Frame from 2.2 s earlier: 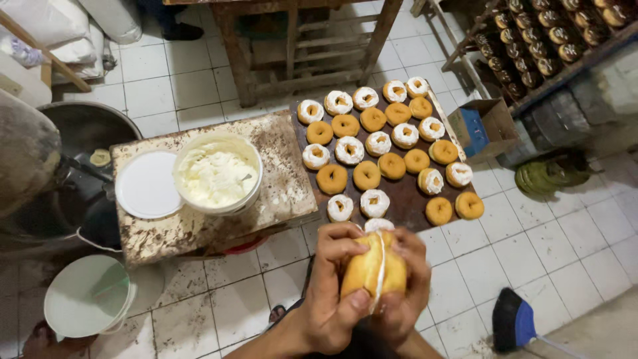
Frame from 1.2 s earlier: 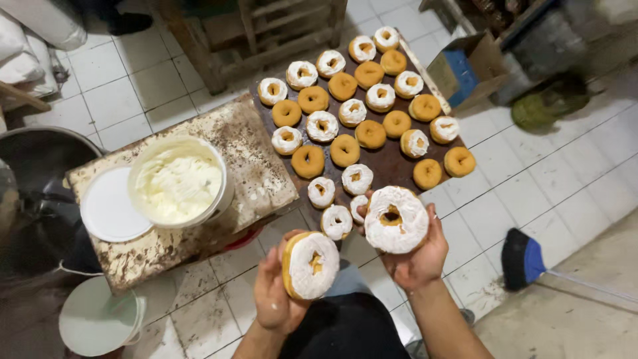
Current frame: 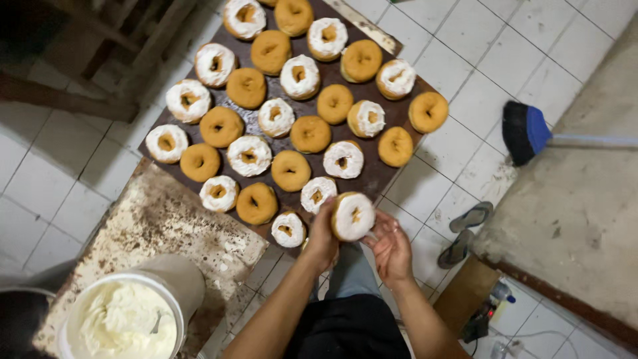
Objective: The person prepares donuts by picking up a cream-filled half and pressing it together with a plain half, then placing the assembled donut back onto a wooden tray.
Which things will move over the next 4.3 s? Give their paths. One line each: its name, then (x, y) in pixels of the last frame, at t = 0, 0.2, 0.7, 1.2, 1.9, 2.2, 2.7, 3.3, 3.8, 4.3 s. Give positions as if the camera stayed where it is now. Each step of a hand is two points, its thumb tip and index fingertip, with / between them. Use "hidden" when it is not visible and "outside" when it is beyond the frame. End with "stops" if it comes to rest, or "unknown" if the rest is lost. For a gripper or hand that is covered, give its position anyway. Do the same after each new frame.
cream-coated ring donut: (352, 216) (368, 189) stops
white-frosted ring donut: (366, 119) (366, 119) (366, 119) (384, 114) (217, 343) outside outside outside outside outside
golden ring donut: (396, 147) (396, 147) (396, 147) (405, 150) (367, 240) (344, 295) outside outside hidden outside
left hand: (329, 203)/(351, 201) (351, 184)/(347, 184) (341, 135)/(341, 135) (367, 118)/(366, 124) (162, 312)/(178, 281) outside outside outside outside outside
right hand: (394, 223)/(376, 214) (408, 202)/(396, 195) (412, 178)/(414, 170) (401, 166)/(414, 164) (362, 153)/(374, 140) (326, 249)/(313, 232) outside outside outside outside

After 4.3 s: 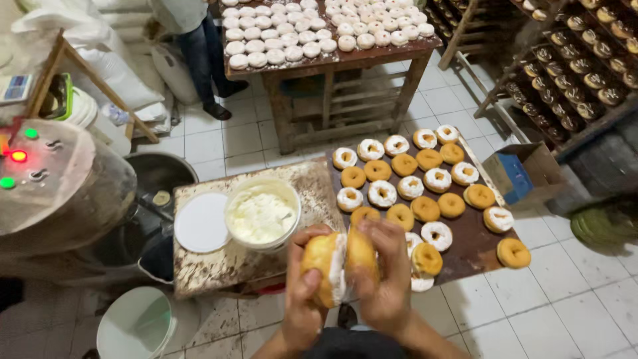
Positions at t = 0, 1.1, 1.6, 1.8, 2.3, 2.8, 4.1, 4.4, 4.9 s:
white-frosted ring donut: (324, 269) outside (412, 294) (426, 255) (381, 246) (241, 277) (194, 291) (186, 293) (207, 280)
golden ring donut: (361, 262) outside (433, 269) (470, 268) (400, 222) (248, 249) (178, 281) (185, 282) (185, 279)
left hand: (315, 270)/(322, 231) outside/(279, 330) (420, 308)/(402, 262) (439, 268)/(424, 227) (389, 265)/(369, 225) (231, 289)/(221, 250) (193, 304)/(169, 267) (182, 304)/(171, 265) (208, 292)/(193, 254)
right hand: (351, 269)/(363, 225) outside/(336, 332) (438, 295)/(431, 252) (475, 294)/(468, 249) (415, 246)/(406, 208) (265, 276)/(272, 236) (211, 292)/(223, 251) (216, 302)/(234, 257) (223, 297)/(244, 249)

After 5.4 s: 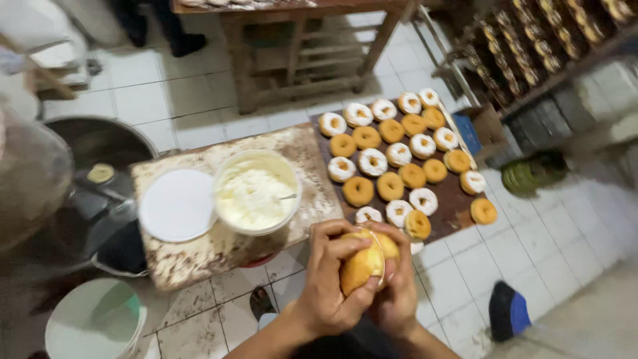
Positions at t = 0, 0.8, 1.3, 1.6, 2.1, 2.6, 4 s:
cream-coated ring donut: (418, 224) (418, 224) (418, 224) (418, 224) (418, 224) (422, 228) (447, 236)
white-frosted ring donut: (361, 264) (436, 214) (457, 217) (478, 219) (470, 223) stops
golden ring donut: (386, 249) (450, 202) stops
left hand: (368, 274)/(357, 239) (402, 207)/(416, 210) (427, 209)/(433, 215) (452, 208)/(458, 221) (468, 223)/(459, 214) (426, 230)/(415, 220) (462, 185)/(456, 182)
right hand: (396, 267)/(381, 230) (464, 203)/(451, 201) (457, 210)/(455, 207) (478, 240)/(467, 234) (469, 243)/(467, 238) (427, 242)/(426, 234) (481, 237)/(485, 235)

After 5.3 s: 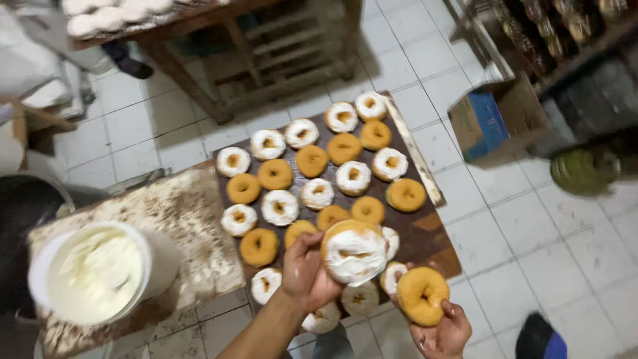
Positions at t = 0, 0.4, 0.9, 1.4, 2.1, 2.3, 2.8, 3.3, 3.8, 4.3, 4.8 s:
white-frosted ring donut: (354, 252) outside outside outside outside outside outside outside outside outside outside
golden ring donut: (423, 295) outside outside outside outside outside outside outside outside outside outside
left hand: (318, 229)/(356, 223) outside outside outside outside outside outside outside outside outside outside
right hand: (452, 308)/(430, 270) outside outside outside outside outside outside outside outside outside outside

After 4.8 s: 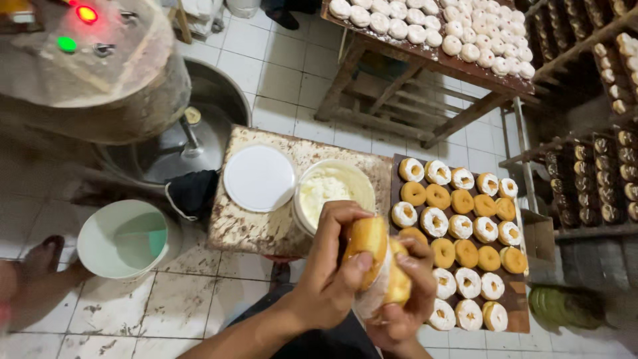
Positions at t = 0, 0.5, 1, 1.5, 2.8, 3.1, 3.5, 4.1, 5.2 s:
white-frosted ring donut: (366, 251) (330, 344) outside (442, 350) (402, 329) (423, 350) (406, 299) (414, 310) (495, 326)
golden ring donut: (389, 279) outside outside outside outside outside (507, 336) (499, 295) (499, 295)
left hand: (370, 264)/(367, 222) outside/(297, 340) outside outside/(512, 349) (456, 349)/(462, 311) outside/(478, 330) (441, 268)/(456, 283) (447, 275)/(448, 281) (394, 250)/(383, 241)
right hand: (392, 306)/(405, 260) outside outside outside outside outside/(524, 354) (538, 349)/(505, 320) (502, 313)/(494, 308) (507, 342)/(510, 340)

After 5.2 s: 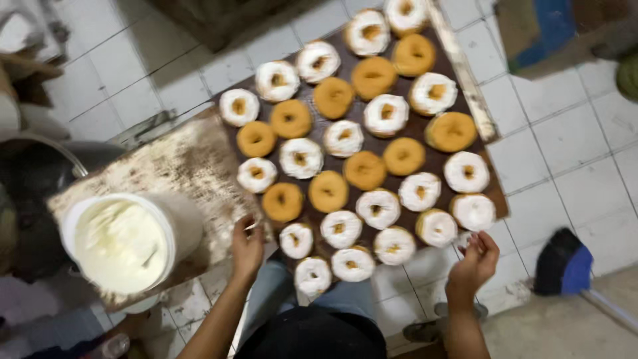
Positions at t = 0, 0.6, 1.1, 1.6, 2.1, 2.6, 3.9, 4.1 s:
plain golden ring donut: (282, 201) (287, 216) (329, 260) (398, 273) (348, 326) outside outside outside
white-frosted ring donut: (256, 175) (256, 175) (256, 175) (256, 176) (76, 330) outside outside outside
left hand: (260, 223)/(253, 215) (274, 219)/(269, 214) (261, 190)/(257, 183) (265, 185)/(264, 178) (115, 284)/(144, 258) outside outside outside
right hand: (469, 241)/(477, 234) (296, 237)/(312, 219) (327, 271)/(336, 257) (402, 282)/(410, 262) (346, 326)/(339, 277) outside outside outside

